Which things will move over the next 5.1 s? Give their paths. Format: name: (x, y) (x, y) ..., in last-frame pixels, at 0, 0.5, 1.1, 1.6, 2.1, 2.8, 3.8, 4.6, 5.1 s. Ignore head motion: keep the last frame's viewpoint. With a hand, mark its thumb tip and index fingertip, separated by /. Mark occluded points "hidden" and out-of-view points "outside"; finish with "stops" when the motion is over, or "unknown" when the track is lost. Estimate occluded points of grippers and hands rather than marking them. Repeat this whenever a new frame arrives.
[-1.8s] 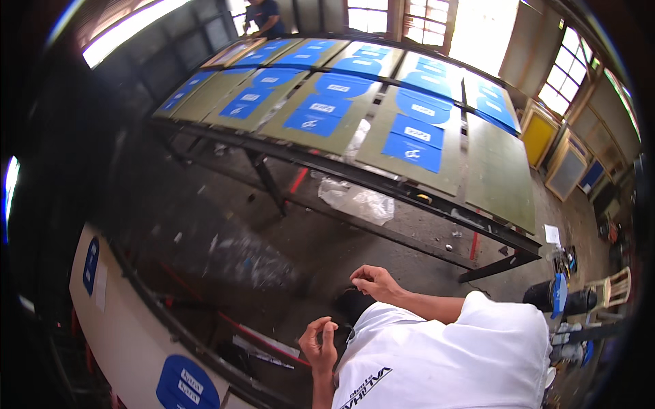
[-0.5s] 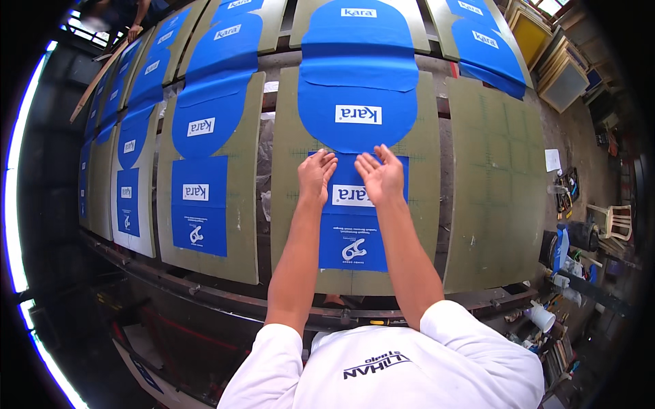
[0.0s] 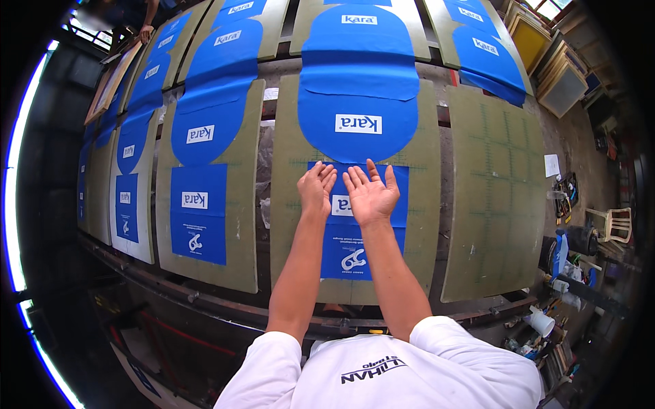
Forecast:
large rounded blue fabric panel with Kara logo: (358, 115) (361, 112) (363, 98) (355, 126) (264, 388) outside outside outside outside
left hand: (318, 163)/(324, 167) (322, 152)/(326, 157) (325, 100)/(329, 122) (288, 130)/(302, 143) outside outside outside outside outside
right hand: (391, 166)/(365, 159) (396, 160)/(363, 146) (393, 132)/(381, 132) (433, 148)/(397, 142) (327, 262)/(312, 255) outside outside outside outside

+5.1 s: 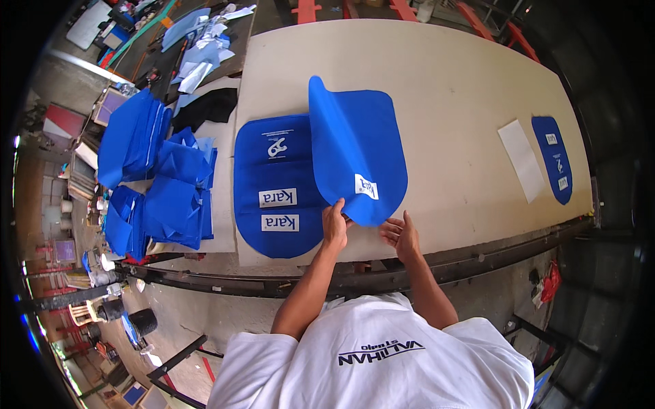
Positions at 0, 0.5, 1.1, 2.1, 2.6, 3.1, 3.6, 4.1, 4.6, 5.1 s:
large rounded blue fabric panel with Kara logo: (358, 151) (360, 153) (363, 163) (353, 164) stops
left hand: (343, 197)/(345, 199) (340, 198)/(346, 203) (334, 218)/(337, 228) outside/(323, 407) outside outside outside outside outside outside
right hand: (404, 211)/(390, 219) (402, 206)/(406, 206) (399, 221)/(402, 222) (317, 394)/(315, 386) outside outside outside outside outside/(219, 408) outside/(224, 407)

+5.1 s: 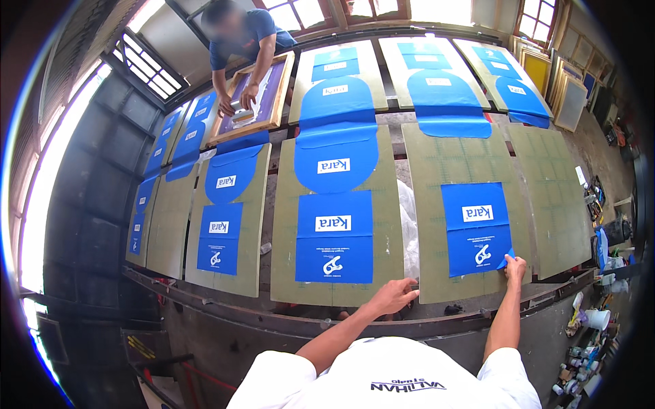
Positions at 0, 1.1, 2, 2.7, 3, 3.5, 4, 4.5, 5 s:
blue fabric rectangle with 29 logo: (480, 252) (491, 263) (451, 295) outside outside outside outside outside outside
left hand: (417, 292)/(415, 284) (448, 261)/(456, 268) (407, 290)/(412, 295) (306, 400)/(310, 401) outside outside outside outside outside
right hand: (508, 257)/(510, 260) (524, 263)/(518, 267) (490, 305)/(484, 312) outside outside outside outside outside outside

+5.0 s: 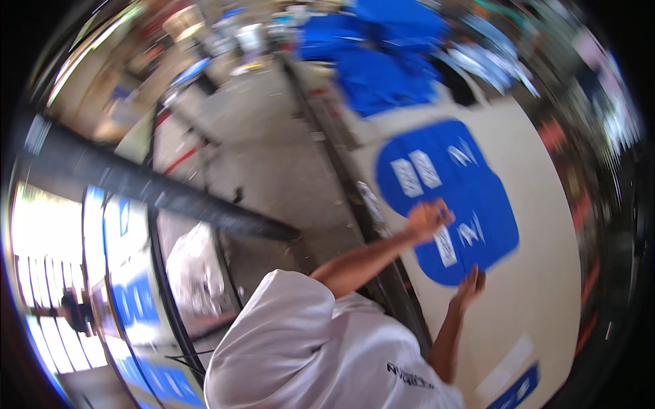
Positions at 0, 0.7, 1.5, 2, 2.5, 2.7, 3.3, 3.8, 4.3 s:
left hand: (450, 219)/(441, 214) (251, 309)/(258, 308) (133, 256)/(138, 256) (137, 241)/(132, 243) stops
right hand: (475, 269)/(471, 272) (265, 288)/(267, 288) (149, 210)/(152, 210) (126, 195)/(126, 195) stops

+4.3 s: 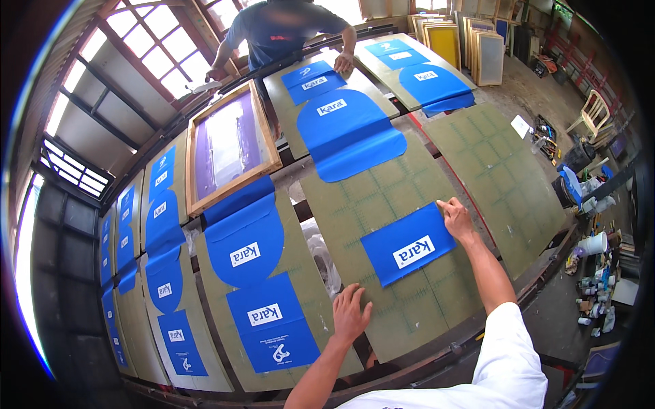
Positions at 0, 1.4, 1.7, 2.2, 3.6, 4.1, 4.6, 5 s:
left hand: (369, 305)/(362, 290) (390, 309)/(388, 291) (392, 300)/(386, 282) (392, 294)/(379, 274) (393, 298)/(382, 278) (395, 287)/(382, 277) (394, 296)/(384, 276) (394, 297)/(383, 277)

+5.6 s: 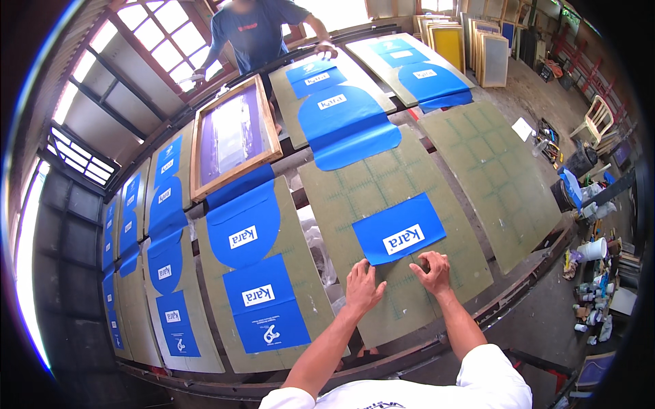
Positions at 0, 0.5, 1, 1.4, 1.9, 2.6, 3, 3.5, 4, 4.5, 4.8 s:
left hand: (384, 284)/(373, 264) (382, 278)/(371, 265) (366, 250)/(371, 261) (370, 254)/(373, 261) stops
right hand: (412, 265)/(422, 261) (441, 227)/(440, 223) (430, 210)/(426, 198) (429, 209)/(427, 194) (380, 236)/(373, 223) (366, 248)/(360, 224) stops

